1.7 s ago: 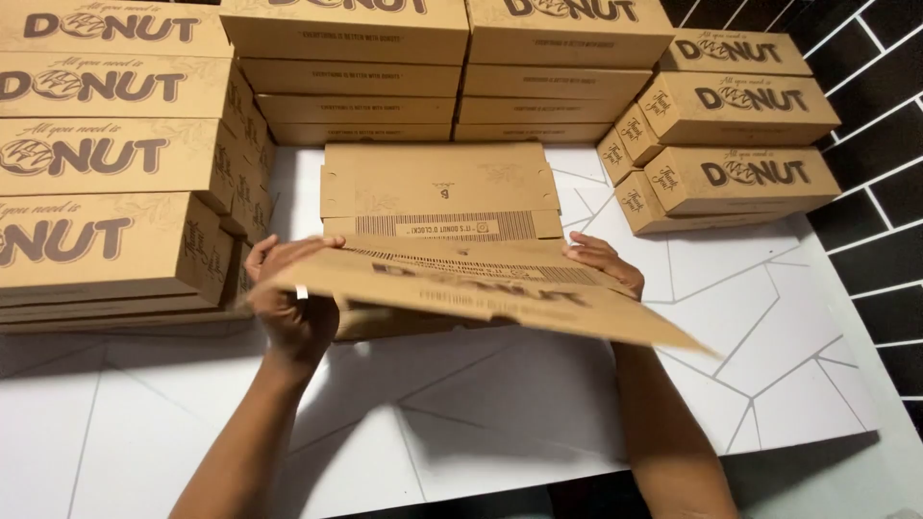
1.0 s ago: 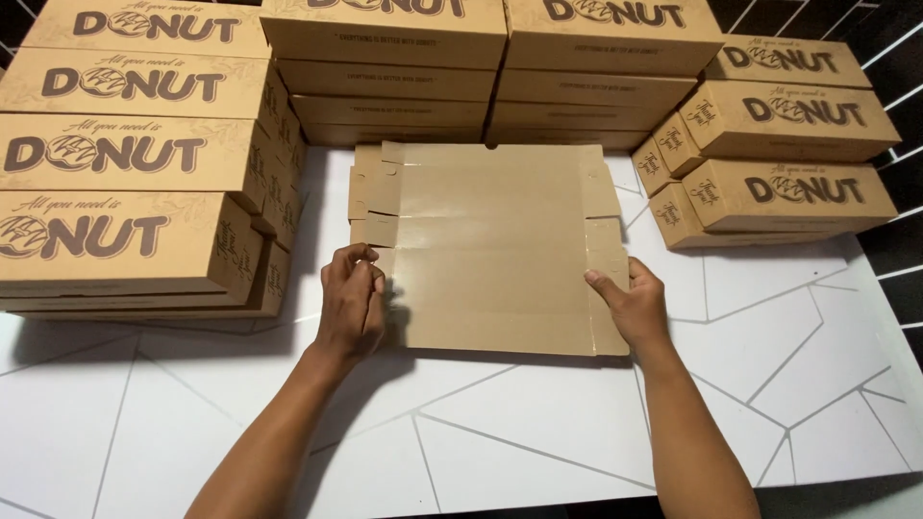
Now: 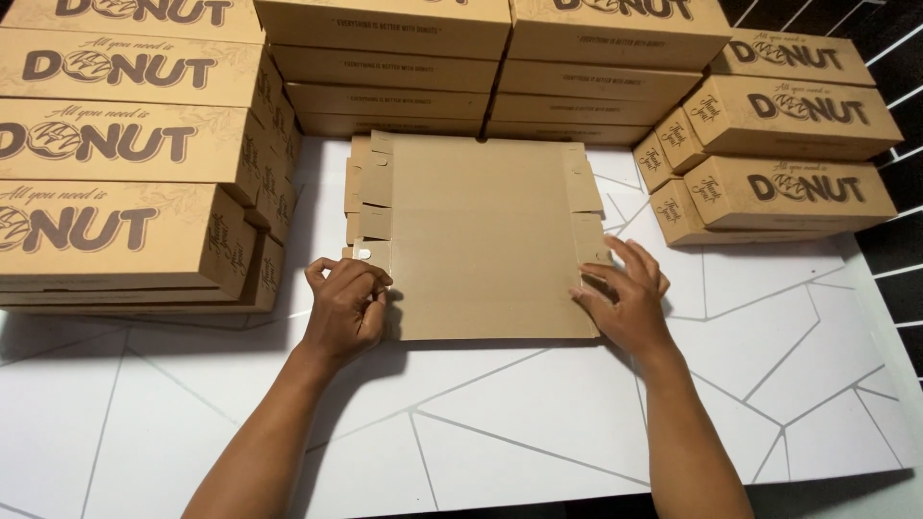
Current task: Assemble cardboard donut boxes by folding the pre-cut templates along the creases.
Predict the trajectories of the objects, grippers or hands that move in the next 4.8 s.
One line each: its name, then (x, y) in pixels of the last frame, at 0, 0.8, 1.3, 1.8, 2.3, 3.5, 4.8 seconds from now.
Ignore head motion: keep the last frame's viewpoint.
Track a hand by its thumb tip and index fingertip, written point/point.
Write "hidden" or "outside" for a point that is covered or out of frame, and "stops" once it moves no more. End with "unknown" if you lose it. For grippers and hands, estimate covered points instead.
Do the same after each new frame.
left hand: (376, 296)/(383, 305) (402, 317)/(400, 322) (432, 346)/(427, 319) (428, 328)/(421, 315) (428, 330)/(420, 313) (415, 329)/(419, 312) (459, 334)/(455, 294)
right hand: (570, 294)/(581, 271) (531, 343)/(527, 311) (529, 343)/(525, 313) (537, 321)/(538, 313) (536, 321)/(536, 313) (541, 323)/(540, 312) (538, 305)/(518, 291)

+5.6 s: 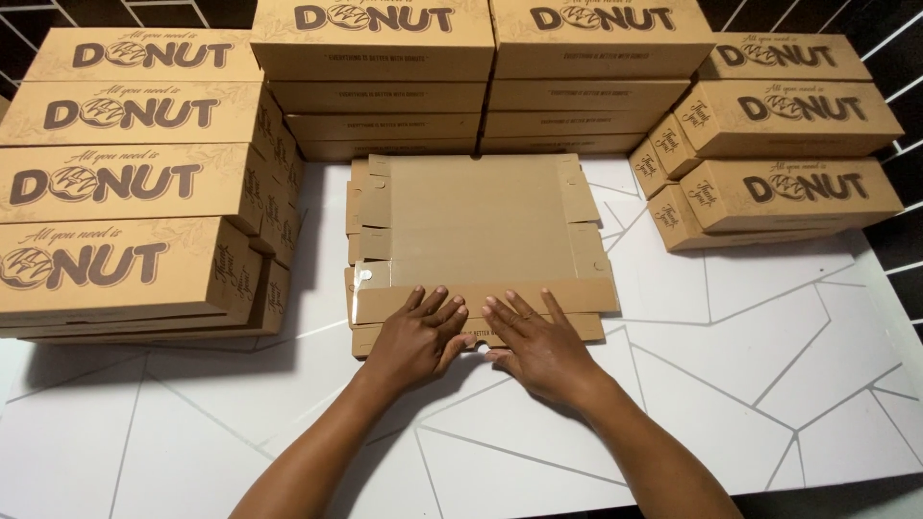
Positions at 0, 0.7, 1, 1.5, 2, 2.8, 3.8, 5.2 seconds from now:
flat brown cardboard donut box template: (479, 241) (478, 239) (478, 241) (477, 240) (477, 240) (475, 239) (480, 243) (477, 266)
left hand: (473, 336)/(469, 310) (445, 329)/(449, 313) (460, 328)/(465, 305) (425, 323)/(436, 297) (410, 341)/(437, 311) (444, 337)/(459, 313) (384, 351)/(382, 285) (431, 316)/(430, 297)
right hand: (487, 356)/(483, 315) (529, 335)/(515, 311) (505, 342)/(492, 315) (522, 337)/(509, 312) (535, 334)/(524, 316) (495, 337)/(486, 320) (592, 323)/(592, 315) (556, 297)/(554, 288)

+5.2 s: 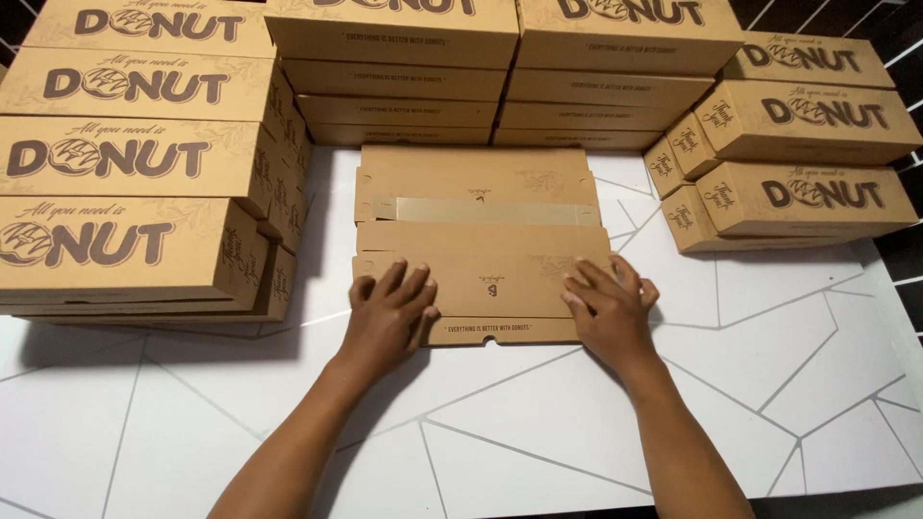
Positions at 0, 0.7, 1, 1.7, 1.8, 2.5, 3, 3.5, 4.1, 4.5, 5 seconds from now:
flat brown cardboard donut box template: (487, 259) (487, 262) (485, 260) (484, 259) (484, 260) (483, 259) (483, 259) (484, 259) (492, 269) (513, 262) (492, 279)
left hand: (440, 309)/(438, 289) (474, 344)/(474, 312) (455, 339)/(462, 312) (436, 340)/(439, 310) (462, 344)/(468, 313) (464, 330)/(462, 306) (461, 325)/(455, 304) (384, 302)/(340, 288) (365, 282)/(355, 294) (394, 318)/(372, 267) (395, 297)/(348, 233)
right hand: (566, 294)/(564, 285) (498, 354)/(505, 311) (511, 346)/(510, 307) (510, 353)/(518, 313) (490, 355)/(496, 313) (481, 347)/(483, 318) (480, 343)/(479, 319) (588, 305)/(582, 295) (619, 284)/(630, 283) (670, 267)/(666, 274) (597, 296)/(658, 234)

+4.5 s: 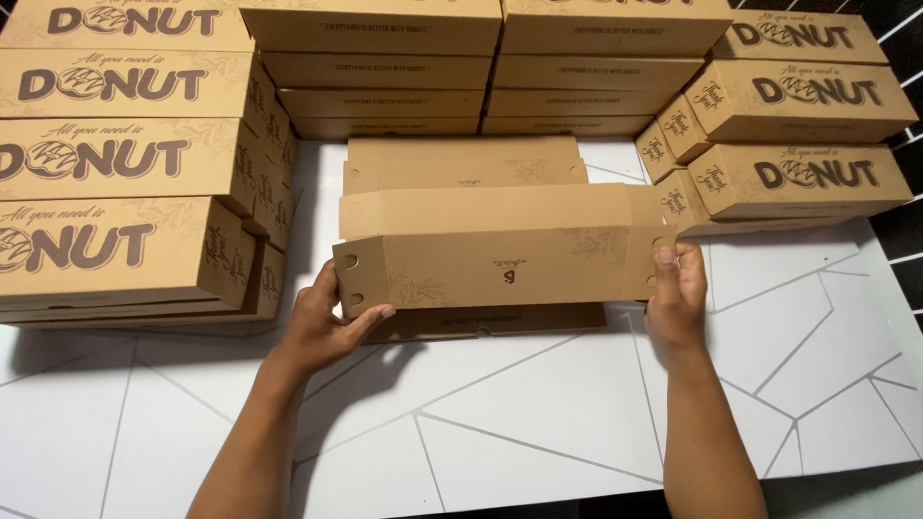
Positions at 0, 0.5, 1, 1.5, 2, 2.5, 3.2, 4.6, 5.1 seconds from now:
flat brown cardboard donut box template: (505, 251) (485, 268) (478, 263) (477, 263) (478, 261) (476, 262) (472, 258) (476, 262) (478, 268)
left hand: (386, 311)/(362, 261) (387, 290)/(337, 227) (446, 331)/(452, 316) (471, 345)/(476, 317) (465, 342)/(470, 317) (474, 342)/(478, 316) (445, 336)/(448, 316) (383, 316)/(351, 283) (353, 300)/(341, 301)
right hand: (663, 250)/(660, 257) (591, 283)/(651, 218) (547, 315)/(537, 307) (483, 347)/(477, 312) (477, 351)/(473, 315) (486, 347)/(479, 320) (538, 326)/(529, 315) (594, 295)/(602, 257) (605, 297)/(622, 285)

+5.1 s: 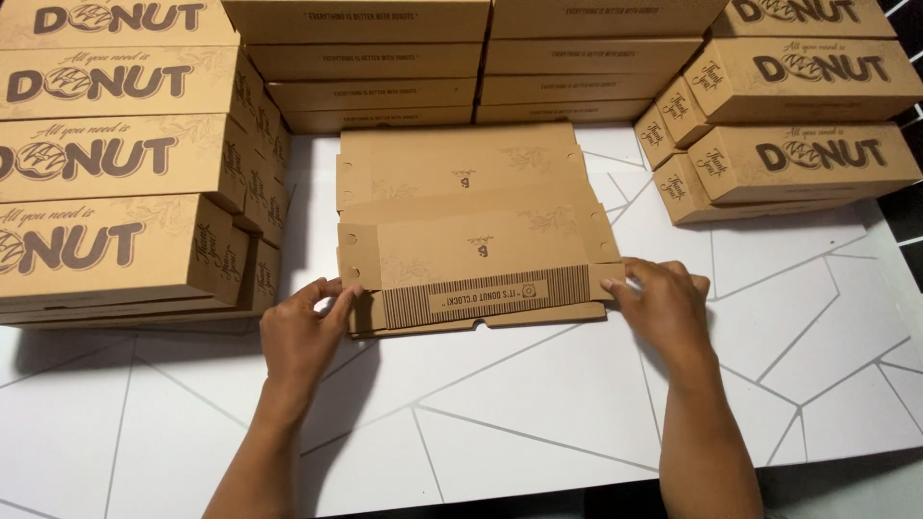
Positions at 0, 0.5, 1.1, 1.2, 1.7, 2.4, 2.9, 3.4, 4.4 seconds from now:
flat brown cardboard donut box template: (477, 258) (498, 258) (507, 238) (506, 234) (493, 229) (482, 229) (481, 230) (479, 226) (479, 217)
left hand: (352, 293)/(340, 294) (383, 344)/(346, 254) (386, 269)/(352, 219) (386, 255)/(349, 208) (398, 252)/(385, 231) (464, 322)/(469, 292) (479, 333)/(484, 299) (471, 327)/(476, 301) (391, 308)/(398, 284)
right hand: (607, 285)/(624, 272) (657, 243)/(650, 264) (618, 261)/(644, 232) (618, 251)/(643, 227) (589, 264)/(635, 210) (555, 277)/(553, 269) (500, 330)/(498, 301) (498, 332)/(496, 311) (610, 287)/(591, 271)

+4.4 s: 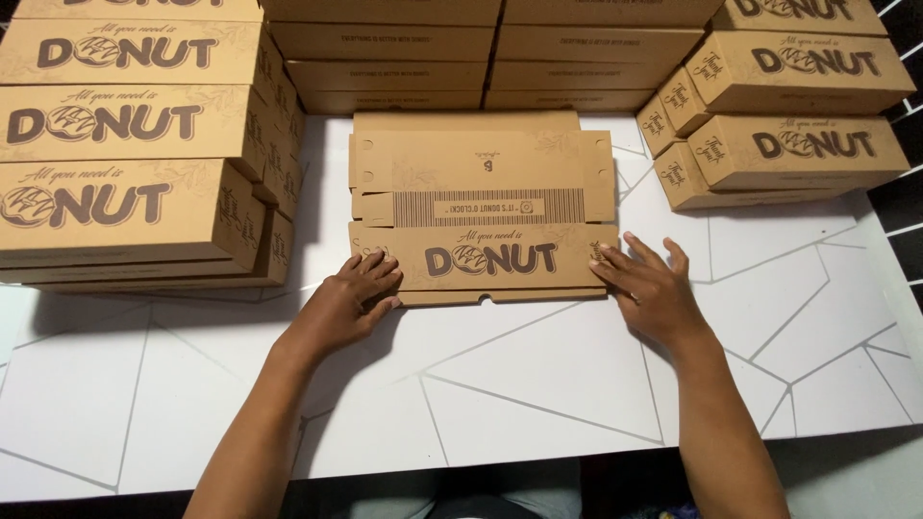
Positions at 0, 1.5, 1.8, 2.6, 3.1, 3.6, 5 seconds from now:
flat brown cardboard donut box template: (485, 212) (482, 206) (483, 219) (478, 200) stops
left hand: (397, 300)/(403, 276) (370, 155)/(362, 155) (399, 205)/(356, 161) (434, 268)/(442, 244) (483, 294)/(483, 260) (425, 282)/(428, 255) (462, 271)/(447, 222)
right hand: (611, 284)/(593, 267) (604, 240)/(629, 202) (590, 263)/(602, 233) (562, 267)/(553, 246) (491, 300)/(491, 269) (531, 280)/(531, 264) (586, 284)/(579, 284)

